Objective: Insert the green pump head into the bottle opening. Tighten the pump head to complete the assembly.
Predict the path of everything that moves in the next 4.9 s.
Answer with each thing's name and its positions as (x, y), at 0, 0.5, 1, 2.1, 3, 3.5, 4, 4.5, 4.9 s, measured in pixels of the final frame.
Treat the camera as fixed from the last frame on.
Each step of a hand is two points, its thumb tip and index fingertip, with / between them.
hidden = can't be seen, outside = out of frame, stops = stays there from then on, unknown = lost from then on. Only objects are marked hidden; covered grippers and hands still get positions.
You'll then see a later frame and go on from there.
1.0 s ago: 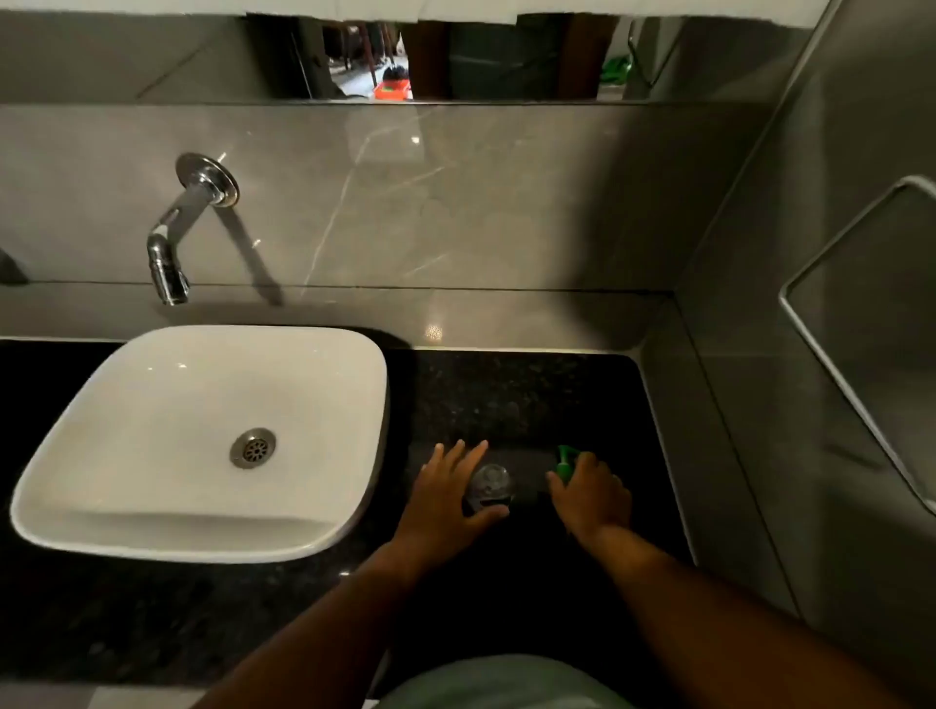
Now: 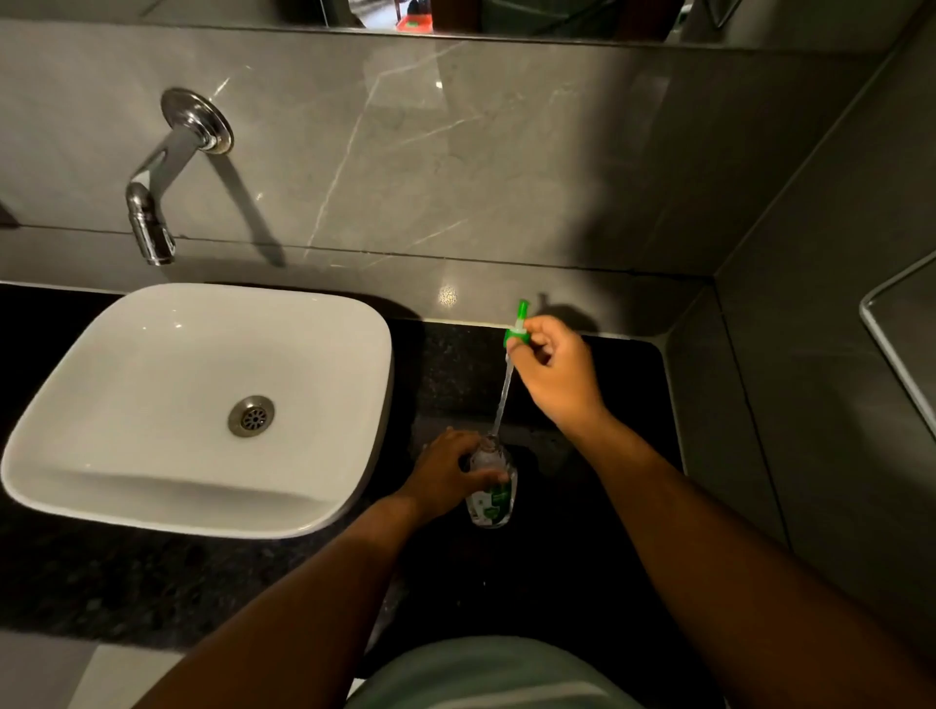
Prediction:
transparent soap bottle: (491, 488) (495, 499) (494, 502) (494, 507) (494, 506) (494, 506) (489, 503) (507, 488) (516, 461)
green pump head with tube: (518, 332) (499, 434) (495, 436) (496, 441) (492, 451) (490, 450) (480, 446) (509, 445) (519, 427)
left hand: (507, 475)/(495, 454) (507, 477)/(504, 446) (510, 485)/(497, 452) (514, 495)/(496, 455) (512, 499)/(491, 450) (511, 499)/(492, 440) (495, 485)/(484, 447) (518, 477)/(507, 442) (522, 464)/(513, 417)
right hand: (508, 342)/(512, 333) (485, 453)/(497, 441) (491, 454)/(504, 414) (483, 453)/(511, 407) (491, 468)/(509, 415) (493, 462)/(509, 416) (482, 456)/(485, 428) (508, 462)/(502, 441) (516, 445)/(515, 418)

